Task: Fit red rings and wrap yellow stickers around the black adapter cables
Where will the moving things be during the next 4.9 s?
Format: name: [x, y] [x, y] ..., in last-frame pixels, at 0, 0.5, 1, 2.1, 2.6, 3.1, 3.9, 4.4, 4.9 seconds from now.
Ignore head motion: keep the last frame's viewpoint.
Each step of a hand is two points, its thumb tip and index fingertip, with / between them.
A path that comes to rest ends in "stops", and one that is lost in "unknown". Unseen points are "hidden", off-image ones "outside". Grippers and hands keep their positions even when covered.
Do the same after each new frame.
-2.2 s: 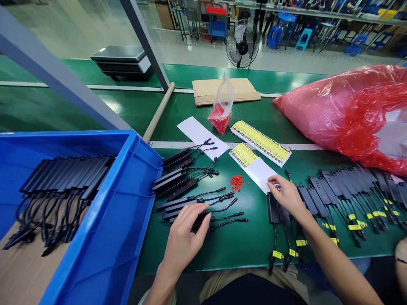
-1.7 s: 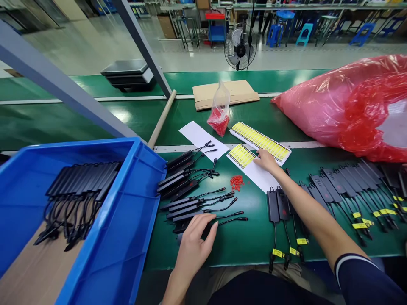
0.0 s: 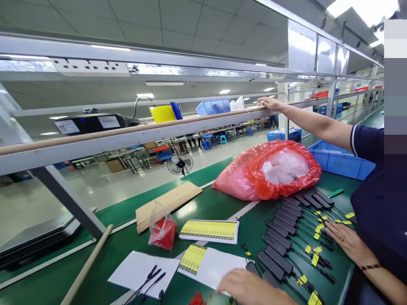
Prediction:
yellow sticker: hidden hidden outside [232, 281] [246, 247] outside outside outside outside

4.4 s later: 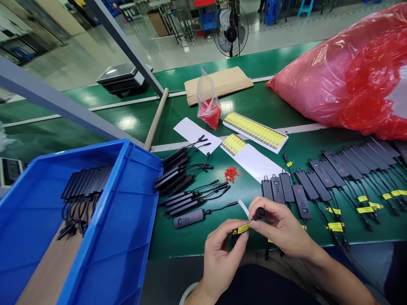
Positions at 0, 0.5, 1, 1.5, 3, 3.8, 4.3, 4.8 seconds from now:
black adapter with cables: [237, 246] [241, 225] [247, 231] [246, 230] [253, 234] [254, 195] stops
yellow sticker: [242, 228] [243, 219] [245, 219] [245, 219] [241, 226] [257, 241] stops
left hand: [246, 232]/[248, 227] [227, 227]/[230, 231] [229, 220]/[232, 225] [232, 217]/[235, 222] [245, 222]/[243, 219] [223, 205]/[223, 207] [245, 161]/[234, 137] [240, 166]/[231, 140]
right hand: [248, 220]/[251, 224] [249, 221]/[252, 223] [251, 221]/[253, 222] [252, 222]/[255, 225] [255, 227]/[258, 219] [254, 219]/[248, 224] [244, 140]/[246, 136] [266, 149]/[257, 145]

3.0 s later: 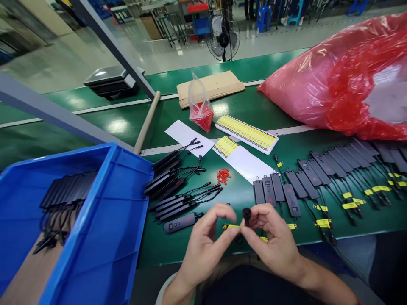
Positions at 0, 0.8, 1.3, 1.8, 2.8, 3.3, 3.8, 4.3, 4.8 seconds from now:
black adapter with cables: [242, 234] [243, 194] stops
black adapter with cables: [179, 224] [179, 224] hidden hidden [223, 252] [231, 264] [230, 260] [228, 266] [227, 253]
yellow sticker: [233, 227] [248, 242] stops
yellow sticker: hidden hidden [235, 139] [240, 141] [211, 201] [227, 183] [210, 205] [241, 170] [216, 228]
left hand: [233, 222]/[231, 219] [214, 207]/[215, 209] [237, 163]/[226, 139] [231, 167]/[223, 142] [228, 232]/[236, 226] [237, 239]/[245, 248] [230, 232]/[238, 251] [222, 236]/[226, 229] [219, 231]/[218, 215]
right hand: [243, 227]/[246, 218] [245, 220]/[239, 225] [236, 142]/[238, 138] [255, 150]/[247, 147] [221, 229]/[219, 219] [237, 211]/[233, 206] [223, 231]/[225, 229] [254, 190]/[257, 172] [218, 225]/[226, 216]

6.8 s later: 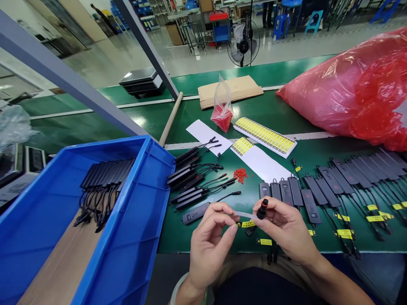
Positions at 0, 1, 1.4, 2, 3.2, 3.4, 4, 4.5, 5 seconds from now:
black adapter with cables: [252, 230] [252, 234] [250, 234] [250, 235] [251, 233] [252, 237] [254, 241] [253, 240] [249, 238]
left hand: [233, 226]/[235, 230] [228, 222]/[230, 228] [238, 225]/[238, 227] [227, 228]/[228, 228] [234, 234]/[239, 238] [234, 226]/[236, 234] [236, 224]/[237, 232] [236, 225]/[238, 232] [231, 234]/[235, 241]
right hand: [253, 220]/[255, 216] [257, 222]/[257, 221] [255, 222]/[255, 218] [255, 222]/[255, 218] [254, 222]/[254, 215] [256, 224]/[255, 219] [256, 228]/[259, 226] [257, 230]/[259, 228] [255, 228]/[258, 225]

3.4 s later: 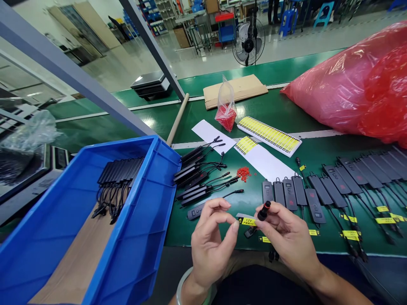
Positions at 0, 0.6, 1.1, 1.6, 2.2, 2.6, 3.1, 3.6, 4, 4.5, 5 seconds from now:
black adapter with cables: [251, 231] [253, 235] [252, 235] [248, 233] [246, 233] [249, 230] [251, 233] [249, 237] [239, 269] [240, 262] [251, 218]
yellow sticker: [247, 221] [248, 222] [248, 223] [247, 226] [244, 223] [246, 227] [248, 227] [246, 232] [239, 252] [241, 242] [258, 220]
left hand: [234, 221]/[236, 228] [236, 218]/[237, 226] [236, 220]/[237, 226] [231, 228]/[234, 234] [229, 223]/[231, 227] [231, 235]/[235, 239] [233, 232]/[237, 235] [226, 224]/[230, 232] [233, 232]/[235, 239] [228, 231]/[231, 238] [259, 223]/[251, 198]
right hand: [255, 219]/[255, 214] [255, 223]/[258, 221] [257, 225]/[259, 224] [254, 224]/[257, 221] [252, 223]/[255, 220] [254, 222]/[257, 218] [257, 224]/[260, 220] [258, 239]/[257, 237] [237, 243]/[234, 233] [246, 231]/[247, 239] [270, 220]/[271, 227]

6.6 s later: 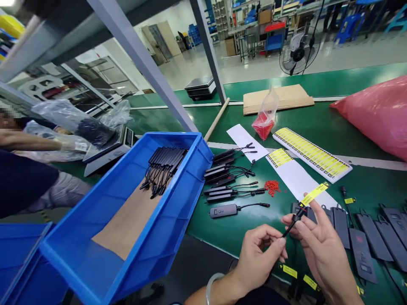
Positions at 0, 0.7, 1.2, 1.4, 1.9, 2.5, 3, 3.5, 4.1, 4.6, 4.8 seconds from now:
black adapter with cables: [272, 259] [271, 263] [281, 273] [283, 274] [271, 256] [283, 246] [283, 247] [287, 251] [284, 250] stops
yellow sticker: [314, 194] [320, 201] [276, 231] [278, 229] [274, 237] [282, 238] stops
left hand: [287, 239]/[284, 245] [276, 230]/[276, 220] [283, 240]/[282, 230] [286, 245]/[286, 240] [282, 252]/[289, 247] [270, 243]/[272, 237] [270, 233]/[271, 239] [271, 231]/[272, 237] [273, 230]/[273, 237] stops
right hand: [297, 218]/[305, 197] [322, 214]/[312, 211] [286, 236]/[291, 250] [289, 234]/[293, 249] [287, 234]/[284, 234] [293, 237]/[296, 241] [294, 240]/[296, 243] [293, 242]/[296, 248] [294, 242]/[296, 249] [293, 242]/[296, 249] [293, 241]/[295, 243]

